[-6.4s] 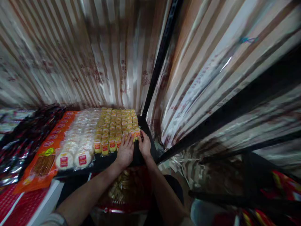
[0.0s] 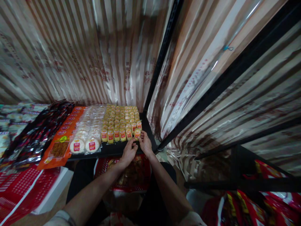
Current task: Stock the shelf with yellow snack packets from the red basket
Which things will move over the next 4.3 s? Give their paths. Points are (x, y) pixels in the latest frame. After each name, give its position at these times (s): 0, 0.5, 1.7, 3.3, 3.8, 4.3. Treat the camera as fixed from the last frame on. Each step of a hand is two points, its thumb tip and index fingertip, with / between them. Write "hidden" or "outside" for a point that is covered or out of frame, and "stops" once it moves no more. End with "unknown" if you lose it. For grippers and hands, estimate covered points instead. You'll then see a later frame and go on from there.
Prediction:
left hand: (136, 146)/(137, 140) (130, 144)/(133, 139) (128, 148)/(133, 146) unknown

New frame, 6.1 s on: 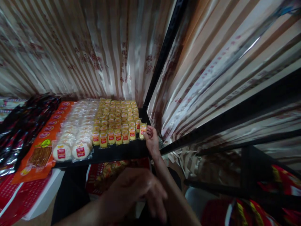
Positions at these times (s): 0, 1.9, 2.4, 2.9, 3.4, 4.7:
left hand: (152, 181)/(161, 186) (120, 188)/(129, 187) unknown
right hand: (144, 132)/(148, 127) (133, 170)/(129, 171) unknown

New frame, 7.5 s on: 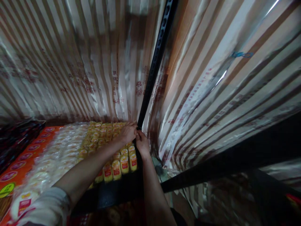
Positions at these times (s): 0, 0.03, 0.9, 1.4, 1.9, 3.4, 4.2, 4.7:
yellow snack packet: hidden hidden hidden hidden hidden (137, 141) (134, 130) (134, 131)
left hand: (135, 129)/(139, 128) (136, 130)/(139, 129) outside (113, 222)/(115, 218) unknown
right hand: (137, 133)/(135, 130) (138, 135)/(135, 131) outside unknown

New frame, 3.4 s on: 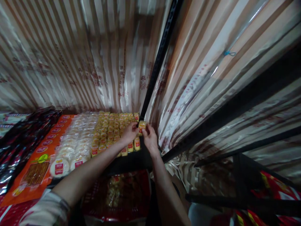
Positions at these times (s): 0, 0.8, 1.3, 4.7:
yellow snack packet: (142, 127) (138, 121) stops
left hand: (138, 129)/(139, 124) (136, 122)/(137, 121) (137, 123)/(139, 121) (122, 196)/(127, 191)
right hand: (143, 129)/(145, 123) (140, 122)/(140, 118) (139, 122)/(139, 119) unknown

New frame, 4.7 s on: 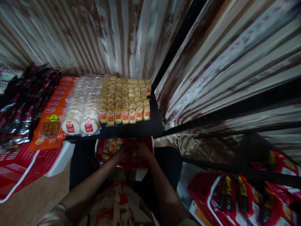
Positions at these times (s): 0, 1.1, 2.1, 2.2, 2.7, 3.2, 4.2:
yellow snack packet: hidden (144, 142) (149, 131) (153, 129) (160, 102) (156, 90) (152, 95)
left hand: (130, 154)/(134, 151) (135, 148)/(139, 140) (146, 135)/(144, 137) (149, 134)/(147, 135) (150, 113)/(155, 108) (151, 104)/(155, 97) (152, 99)/(152, 96)

